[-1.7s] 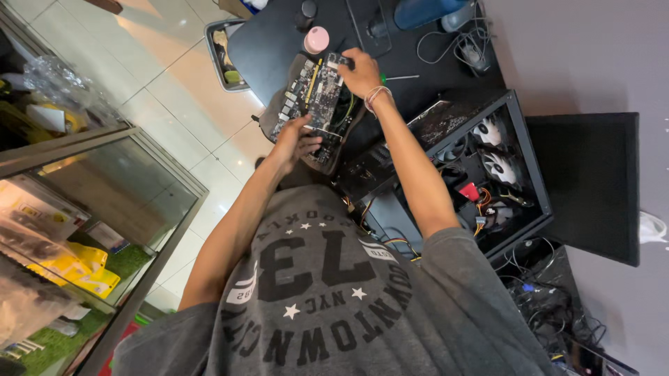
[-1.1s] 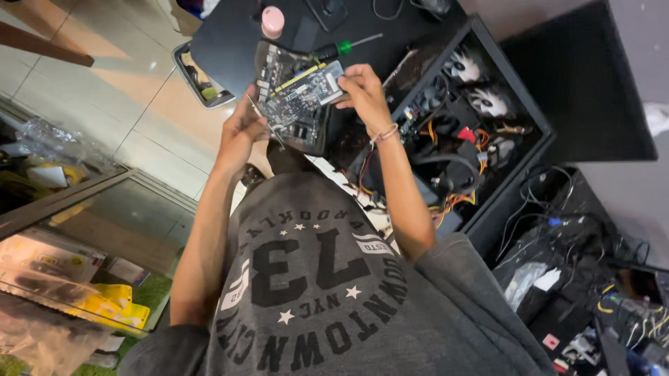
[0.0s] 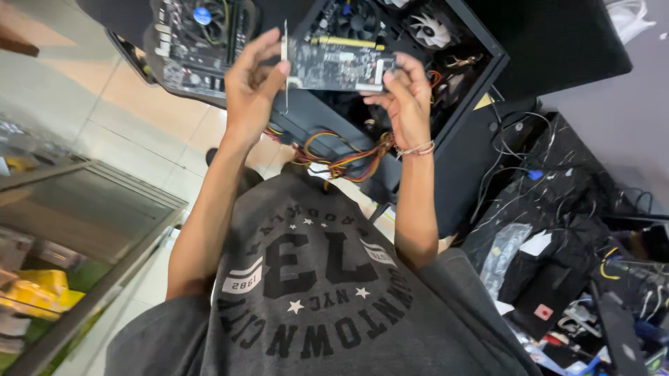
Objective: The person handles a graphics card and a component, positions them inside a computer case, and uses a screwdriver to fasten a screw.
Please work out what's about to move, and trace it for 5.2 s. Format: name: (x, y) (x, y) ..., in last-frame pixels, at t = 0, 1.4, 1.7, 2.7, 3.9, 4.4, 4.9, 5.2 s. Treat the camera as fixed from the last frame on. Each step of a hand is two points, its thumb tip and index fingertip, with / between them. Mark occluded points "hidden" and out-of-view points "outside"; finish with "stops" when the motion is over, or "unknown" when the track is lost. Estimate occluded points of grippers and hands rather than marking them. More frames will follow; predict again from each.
small graphics card with silver fan heatsink: (338, 66) (301, 46) (298, 58) (356, 52) (370, 50) (369, 53) (366, 55) (363, 64)
left hand: (285, 64)/(276, 34) (295, 29)/outside (291, 40)/(258, 13) (371, 43)/(347, 0) (326, 79)/(313, 48) (320, 84)/(307, 50) (317, 82)/(310, 73) (310, 83)/(306, 74)
right hand: (388, 75)/(392, 59) (352, 100)/(348, 113) (360, 107)/(357, 118) (354, 56)/(343, 67) (367, 73)/(386, 65) (368, 73)/(372, 66) (363, 76)/(376, 70) (365, 83)/(370, 79)

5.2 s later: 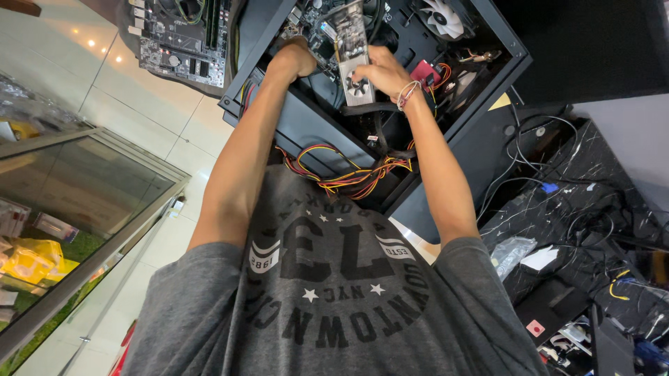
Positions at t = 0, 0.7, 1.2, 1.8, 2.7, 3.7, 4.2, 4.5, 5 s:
small graphics card with silver fan heatsink: (353, 54) (343, 61) (323, 55) (330, 52) (352, 55) (357, 52) (356, 53) (356, 55) (355, 58)
left hand: (300, 68)/(299, 56) (301, 71)/(300, 44) (311, 88)/(309, 72) (308, 89)/(323, 67) (327, 78)/(310, 63) (315, 87)/(304, 68) (326, 63)/(301, 46) (326, 61)/(302, 57) (307, 78)/(299, 72)
right hand: (355, 77)/(361, 72) (347, 86)/(358, 80) (332, 77)/(337, 68) (342, 64)/(342, 59) (368, 68)/(363, 46) (367, 64)/(367, 46) (367, 67)/(363, 51) (371, 68)/(378, 60) (370, 69)/(372, 64)

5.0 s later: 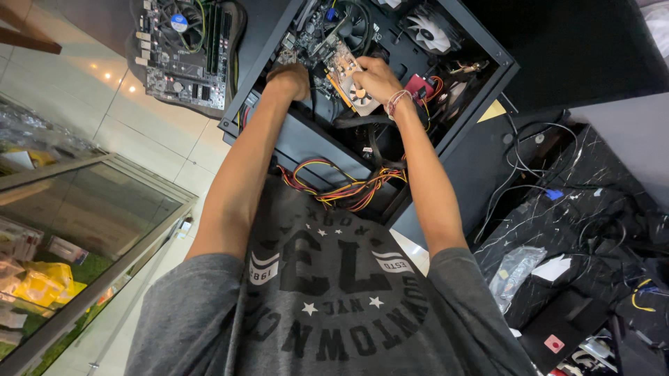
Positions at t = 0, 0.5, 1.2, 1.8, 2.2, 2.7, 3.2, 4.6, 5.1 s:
small graphics card with silver fan heatsink: (346, 75) (346, 73) (346, 74) (343, 80) (341, 79) (340, 79) (342, 71) (339, 66) (320, 70)
left hand: (303, 96)/(296, 91) (317, 87)/(298, 73) (319, 95)/(302, 100) (312, 87)/(299, 70) (318, 90)/(297, 66) (319, 87)/(301, 69) (307, 83)/(292, 62) (318, 72)/(316, 67) (311, 71)/(322, 65)
right hand: (361, 84)/(362, 80) (358, 82)/(347, 78) (358, 82)/(353, 79) (356, 87)/(364, 81) (354, 88)/(360, 83) (355, 86)/(362, 80) (355, 80)/(363, 76) (354, 76)/(337, 58) (334, 89)/(327, 65)

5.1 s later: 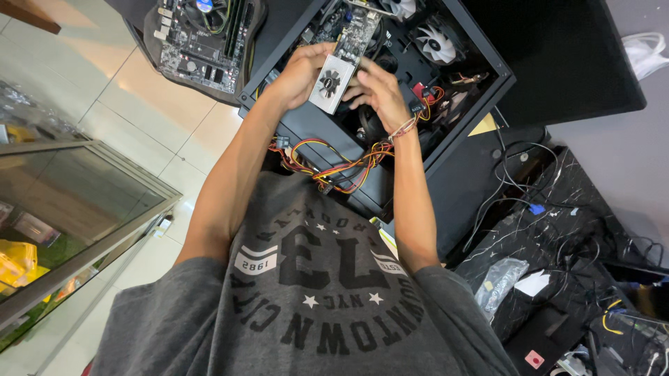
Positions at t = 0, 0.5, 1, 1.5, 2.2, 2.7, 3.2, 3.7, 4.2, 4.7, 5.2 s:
small graphics card with silver fan heatsink: (344, 59) (347, 58) (350, 56) (349, 56) (349, 56) (349, 56) (349, 57) (350, 57) (315, 57) stops
left hand: (334, 60)/(346, 55) (331, 53)/(343, 53) (332, 45)/(339, 45) (330, 44)/(340, 43) (331, 46)/(341, 43) (329, 46)/(341, 43) (330, 45)/(341, 43) (330, 45)/(341, 44) (325, 52)/(339, 43) stops
right hand: (357, 76)/(350, 56) (355, 77)/(344, 69) (356, 77)/(347, 65) (353, 80)/(346, 66) stops

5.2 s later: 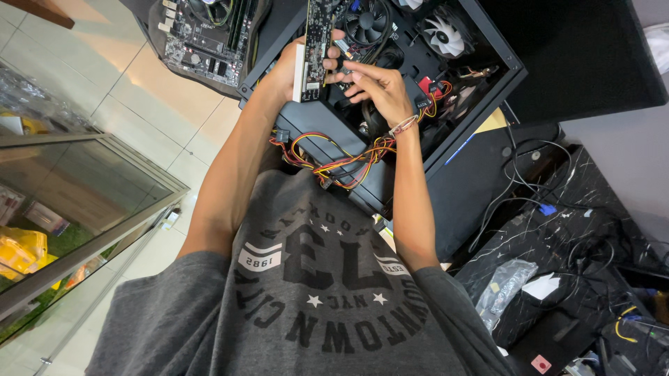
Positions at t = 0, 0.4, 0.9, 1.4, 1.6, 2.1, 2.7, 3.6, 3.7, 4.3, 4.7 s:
small graphics card with silver fan heatsink: (314, 48) (331, 46) (284, 32) outside outside outside (181, 10) outside outside outside outside
left hand: (327, 40)/(342, 33) (322, 53)/(332, 36) (268, 31)/(278, 19) outside outside outside (165, 15)/(166, 13) outside outside outside outside
right hand: (352, 75)/(344, 63) (340, 75)/(335, 57) (284, 85)/(289, 46) (204, 32)/(204, 19) (182, 16)/outside (152, 21)/(192, 21) (157, 34)/(192, 11) (169, 17)/(208, 17) (165, 8)/(215, 7) (216, 5)/(243, 14) outside

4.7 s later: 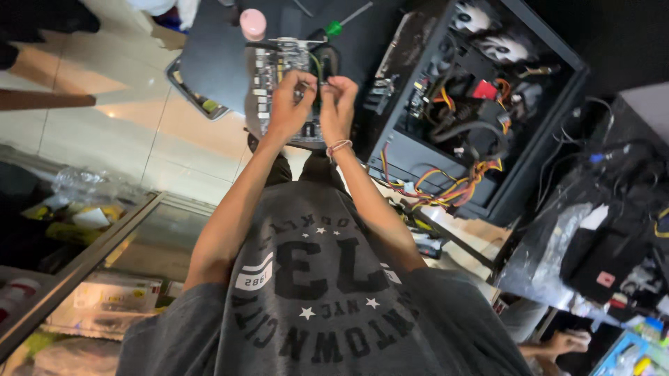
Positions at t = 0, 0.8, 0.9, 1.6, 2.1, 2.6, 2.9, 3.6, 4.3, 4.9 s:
flat dark gray SSD: (291, 25) (291, 25) (291, 25) (291, 25) (316, 4) outside (336, 69) (316, 234) (333, 262) (370, 140)
left hand: (313, 85)/(315, 81) (418, 87)/(420, 85) (397, 84)/(400, 79) (289, 10)/(297, 9) outside outside (319, 80)/(316, 85) (291, 266)/(292, 263) (325, 260)/(321, 259) (363, 140)/(355, 145)
right hand: (326, 87)/(335, 79) (431, 85)/(430, 78) (416, 77)/(415, 65) (336, 8)/(328, 3) (338, 10)/(331, 5) (342, 6)/(368, 15) (337, 73)/(342, 77) (314, 218)/(322, 220) (336, 245)/(352, 246) (376, 124)/(375, 118)

